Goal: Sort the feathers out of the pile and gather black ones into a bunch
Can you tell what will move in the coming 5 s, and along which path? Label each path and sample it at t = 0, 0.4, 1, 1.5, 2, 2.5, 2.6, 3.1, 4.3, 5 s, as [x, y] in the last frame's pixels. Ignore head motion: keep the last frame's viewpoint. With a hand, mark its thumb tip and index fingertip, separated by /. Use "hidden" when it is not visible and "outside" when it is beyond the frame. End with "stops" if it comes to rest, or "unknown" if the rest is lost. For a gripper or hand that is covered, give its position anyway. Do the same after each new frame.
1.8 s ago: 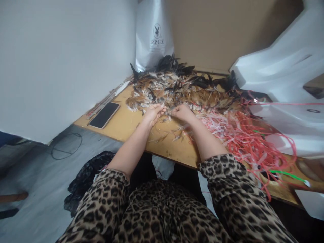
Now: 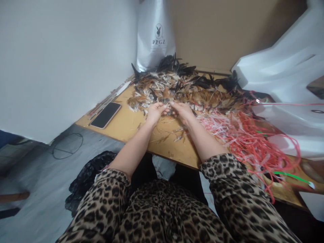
left hand: [168, 105]/[166, 106] [169, 108]/[167, 108] [172, 109]/[171, 110] [171, 111]/[172, 112] [171, 110]/[171, 111] [167, 106]/[168, 106] [167, 106]/[168, 107] [163, 103]/[164, 104] [168, 107]/[168, 107] [166, 107]/[167, 106]
right hand: [170, 102]/[172, 107] [170, 104]/[174, 108] [169, 105]/[172, 109] [168, 107]/[171, 110] [168, 106]/[170, 107] [167, 109]/[169, 99] [167, 109]/[169, 99] [178, 103]/[177, 103] [173, 104]/[173, 105] [171, 104]/[170, 105]

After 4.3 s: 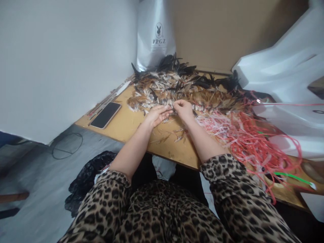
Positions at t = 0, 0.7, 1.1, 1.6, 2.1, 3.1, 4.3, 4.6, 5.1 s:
left hand: [168, 107]/[168, 107] [166, 108]/[168, 106] [167, 107]/[168, 107] [171, 110]/[171, 111] [172, 111]/[171, 114] [164, 104]/[164, 105] [169, 109]/[169, 109] stops
right hand: [173, 104]/[173, 105] [171, 104]/[170, 105] [172, 103]/[175, 106] [170, 105]/[174, 108] [175, 101]/[178, 105] [175, 111]/[175, 112] [170, 105]/[172, 107] stops

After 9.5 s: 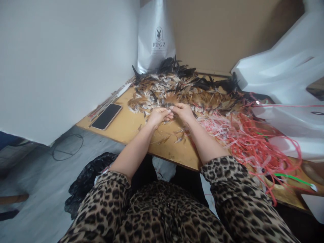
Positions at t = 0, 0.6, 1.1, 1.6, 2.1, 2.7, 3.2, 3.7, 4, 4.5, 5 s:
left hand: [171, 111]/[171, 113] [168, 109]/[170, 109] [162, 105]/[163, 105] [165, 106]/[166, 107] [167, 107]/[168, 108] [168, 110]/[170, 110] [168, 109]/[169, 109] [171, 111]/[171, 112] [165, 106]/[166, 108] [164, 105]/[164, 107] [167, 108]/[168, 109]
right hand: [170, 107]/[171, 109] [169, 111]/[169, 105] [177, 106]/[176, 105] [172, 114]/[175, 116] [175, 107]/[176, 108] [171, 107]/[171, 108] [172, 107]/[173, 108] [170, 107]/[173, 110] [172, 109]/[172, 109] [170, 114]/[170, 114] [171, 107]/[172, 107]

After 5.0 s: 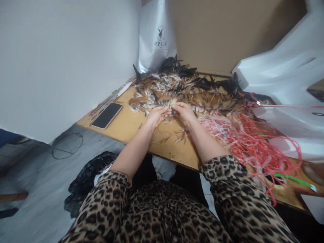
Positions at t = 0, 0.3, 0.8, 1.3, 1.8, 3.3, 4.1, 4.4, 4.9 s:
left hand: [168, 108]/[169, 109] [170, 109]/[170, 110] [171, 109]/[170, 112] [170, 109]/[171, 111] [169, 108]/[170, 111] [172, 109]/[172, 112] [174, 113]/[174, 114] [172, 112]/[173, 114] [165, 105]/[165, 106]
right hand: [172, 106]/[173, 107] [171, 107]/[172, 107] [170, 107]/[171, 108] [171, 105]/[172, 107] [171, 107]/[171, 107] [171, 106]/[172, 107] [170, 108]/[173, 111] [170, 107]/[173, 110] [177, 115]/[176, 116]

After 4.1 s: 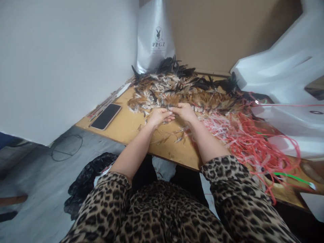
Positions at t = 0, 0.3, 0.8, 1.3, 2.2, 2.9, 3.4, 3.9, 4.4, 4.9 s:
left hand: [173, 113]/[173, 114] [171, 112]/[172, 114] [164, 105]/[164, 107] [164, 105]/[165, 107] [168, 110]/[169, 110] [169, 109]/[169, 110] [169, 110]/[169, 111] [170, 111]/[169, 113] [171, 111]/[171, 113] [172, 111]/[173, 114]
right hand: [169, 109]/[172, 111] [169, 107]/[172, 110] [176, 115]/[175, 116] [178, 112]/[177, 112] [170, 109]/[171, 109] stops

